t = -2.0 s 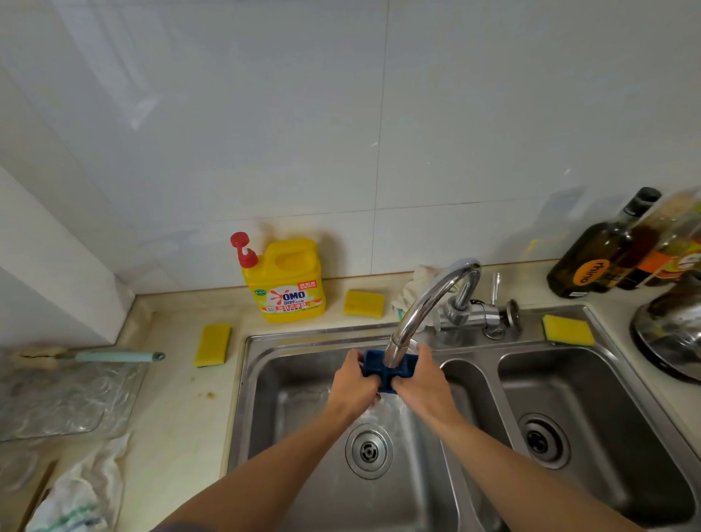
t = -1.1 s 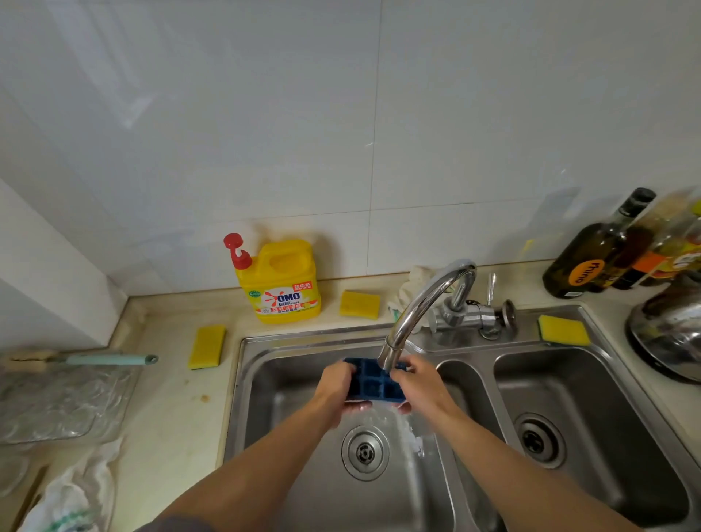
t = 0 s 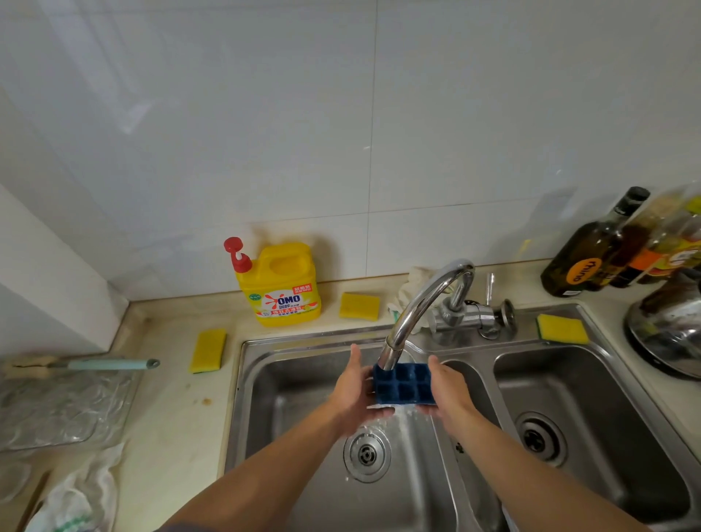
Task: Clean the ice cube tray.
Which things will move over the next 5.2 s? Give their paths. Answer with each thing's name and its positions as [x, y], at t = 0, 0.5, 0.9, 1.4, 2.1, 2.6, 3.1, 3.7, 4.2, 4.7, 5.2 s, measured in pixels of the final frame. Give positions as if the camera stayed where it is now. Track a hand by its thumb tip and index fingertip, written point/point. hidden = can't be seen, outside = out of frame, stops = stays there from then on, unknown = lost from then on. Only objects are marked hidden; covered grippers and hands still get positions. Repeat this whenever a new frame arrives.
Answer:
blue six-cell ice cube tray: [403, 384] [390, 370] [405, 366] [378, 386] [373, 372] [418, 380] [397, 378] [381, 390] [402, 381] [403, 392] [378, 374]
left hand: [353, 346]/[391, 371] [345, 345]/[388, 359] [360, 348]/[403, 363] [347, 361]/[361, 380] [349, 347]/[357, 359] [391, 366]/[408, 376] [374, 351]/[385, 367] [357, 361]/[368, 377] [377, 357]/[394, 376] [381, 357]/[391, 372] [334, 362]/[350, 379]
right hand: [429, 357]/[418, 371] [422, 341]/[411, 353] [437, 337]/[427, 351] [408, 361]/[395, 379] [403, 352]/[393, 365] [444, 347]/[430, 369] [420, 352]/[410, 371] [406, 362]/[389, 381] [433, 352]/[414, 373] [424, 360]/[397, 398] [389, 365]/[371, 385]

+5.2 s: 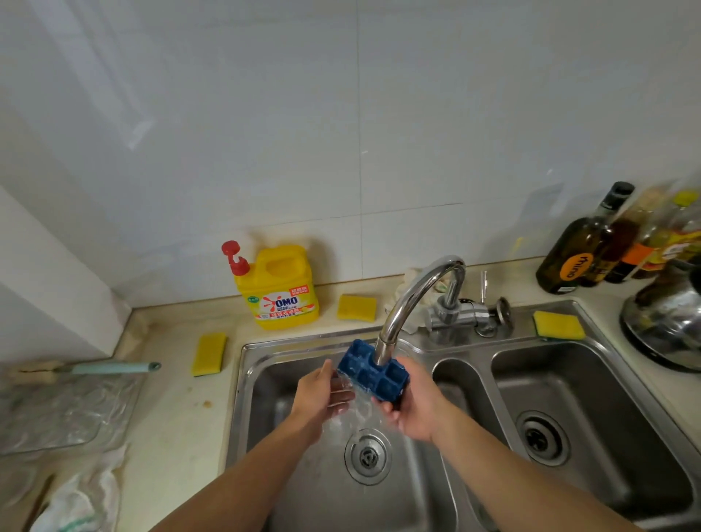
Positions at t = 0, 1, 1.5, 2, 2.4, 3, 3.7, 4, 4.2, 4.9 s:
blue six-cell ice cube tray: [373, 371] [407, 397] [441, 394] [436, 415] [505, 412] [607, 423] [625, 414] outside outside outside
left hand: [331, 361]/[347, 378] [365, 382]/[375, 396] [389, 398]/[388, 414] [386, 410]/[384, 427] [420, 433]/[416, 445] [525, 436]/[512, 422] [537, 422]/[538, 410] [629, 453]/[612, 437] [678, 465]/[689, 463] outside
right hand: [385, 362]/[367, 382] [420, 379]/[405, 399] [438, 400]/[452, 380] [431, 421]/[443, 392] [506, 423]/[511, 392] [611, 434]/[613, 418] [628, 417]/[637, 423] outside outside outside

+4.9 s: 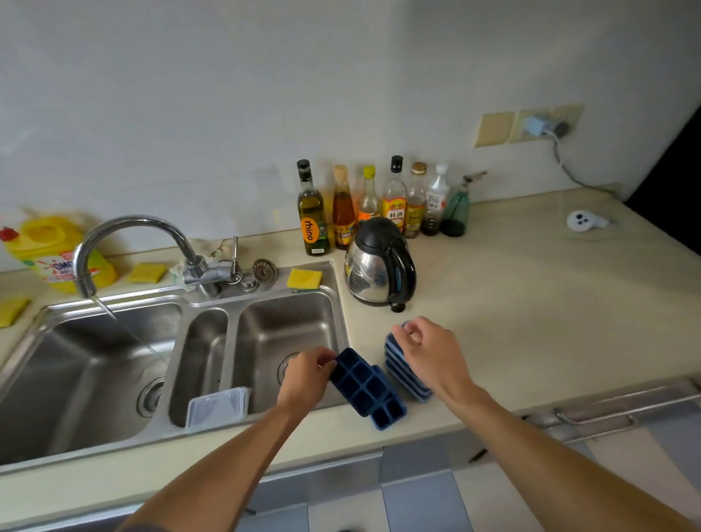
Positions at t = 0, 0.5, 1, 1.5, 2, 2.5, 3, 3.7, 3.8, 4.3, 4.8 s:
blue six-cell ice cube tray: [359, 382] [379, 394] [373, 388] stops
blue six-cell ice cube tray: [406, 341] [409, 348] [392, 338] [244, 351] [139, 339] [129, 334] [123, 327] [132, 324] [132, 325] [124, 324] [114, 335]
clear plastic tray lid: [407, 337] [410, 345] [394, 335] [246, 347] [147, 335] [137, 331] [132, 327] [146, 325] [146, 326] [133, 326] [155, 320]
left hand: [330, 363]/[337, 364] [355, 365]/[360, 369] [347, 352]/[348, 361] [204, 341]/[249, 345] [110, 324]/[148, 324] [105, 312]/[139, 322] [110, 304]/[133, 322] [129, 312]/[140, 325] [128, 314]/[138, 327] [123, 305]/[129, 321] [109, 301]/[116, 326]
right hand: [394, 325]/[401, 337] [400, 366]/[419, 331] [388, 357]/[400, 320] [226, 372]/[238, 338] [105, 338]/[136, 319] [88, 334]/[120, 322] [80, 324]/[106, 320] [92, 319]/[118, 313] [91, 319]/[117, 315] [96, 313]/[116, 312] [109, 312]/[140, 315]

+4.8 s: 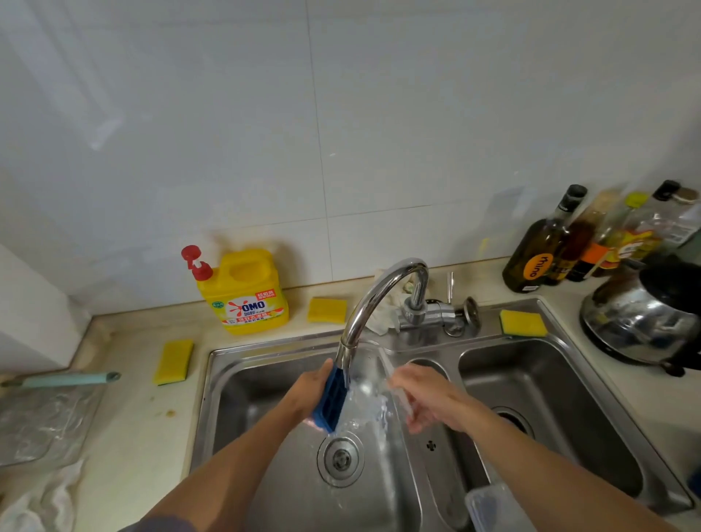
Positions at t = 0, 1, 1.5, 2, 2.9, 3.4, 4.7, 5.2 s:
blue six-cell ice cube tray: [331, 398] [349, 382] [359, 394] [349, 395] [354, 365] [341, 369] [351, 378] [356, 378]
clear plastic tray lid: [393, 384] [479, 492] [495, 509] [478, 504] stops
left hand: [333, 359]/[338, 388] [349, 368]/[351, 372] [360, 380]/[357, 380] [336, 376]/[345, 380] [342, 384]/[352, 370] [323, 377]/[327, 360] [336, 368]/[337, 373] [337, 385]/[346, 382]
right hand: [386, 388]/[390, 382] [525, 519]/[481, 461] [542, 523]/[494, 462] [406, 437]/[409, 390] [366, 366]/[368, 357] [360, 383]/[350, 366] [364, 375]/[355, 370] [367, 371]/[368, 362]

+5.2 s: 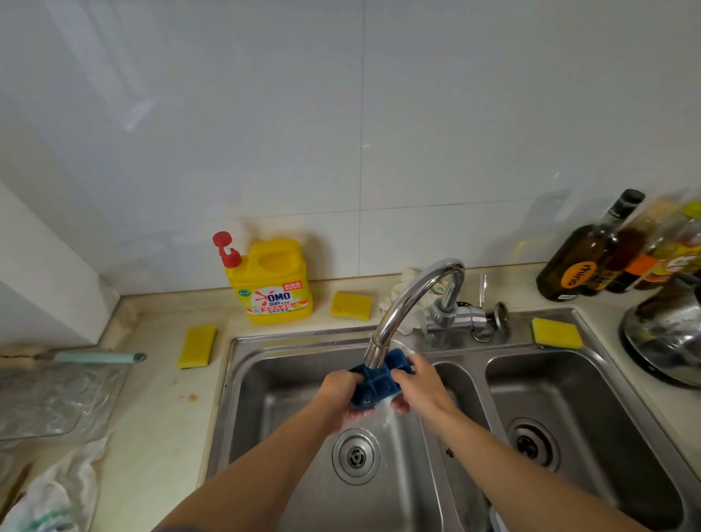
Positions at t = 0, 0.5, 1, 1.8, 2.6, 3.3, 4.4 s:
blue six-cell ice cube tray: [380, 378] [375, 380] [377, 378] [383, 362] [388, 364] [368, 367] [359, 386]
left hand: [361, 384]/[370, 382] [356, 371]/[367, 372] [359, 390]/[365, 373] [368, 376]/[373, 383] [361, 370]/[375, 377] [339, 344]/[353, 357] [350, 349]/[345, 370]
right hand: [393, 372]/[394, 363] [390, 367]/[390, 372] [390, 369]/[388, 369] [395, 351]/[393, 342] [400, 349]/[398, 346] [387, 364]/[379, 362] [392, 380]/[391, 383]

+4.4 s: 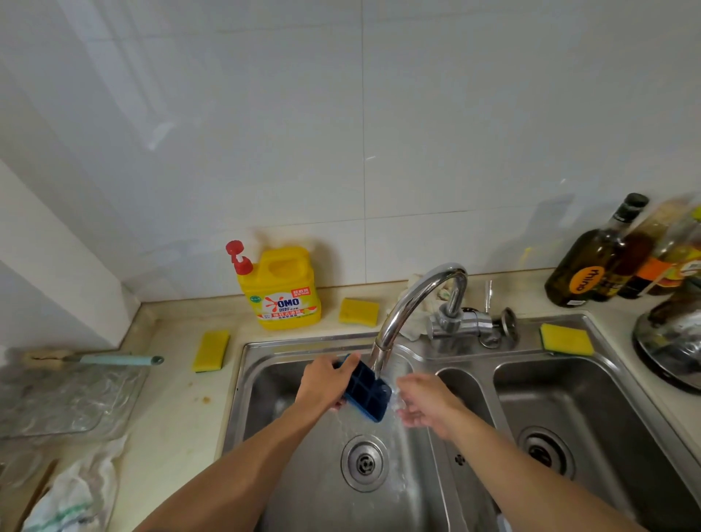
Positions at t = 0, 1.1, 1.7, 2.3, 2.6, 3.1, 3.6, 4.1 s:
blue six-cell ice cube tray: [365, 389] [390, 387] [377, 378] [371, 370] [390, 376] [371, 391] [359, 375] [390, 379]
left hand: [356, 353]/[352, 374] [371, 388]/[378, 390] [357, 368]/[355, 362] [352, 369]/[355, 368] [374, 384]/[383, 384] [352, 371]/[354, 387] [354, 355]/[346, 350] [373, 361]/[376, 374]
right hand: [398, 384]/[396, 386] [406, 365]/[401, 375] [397, 373]/[393, 372] [396, 359]/[393, 359] [405, 359]/[406, 359] [397, 395]/[396, 405] [384, 390]/[386, 394] [413, 341]/[404, 377]

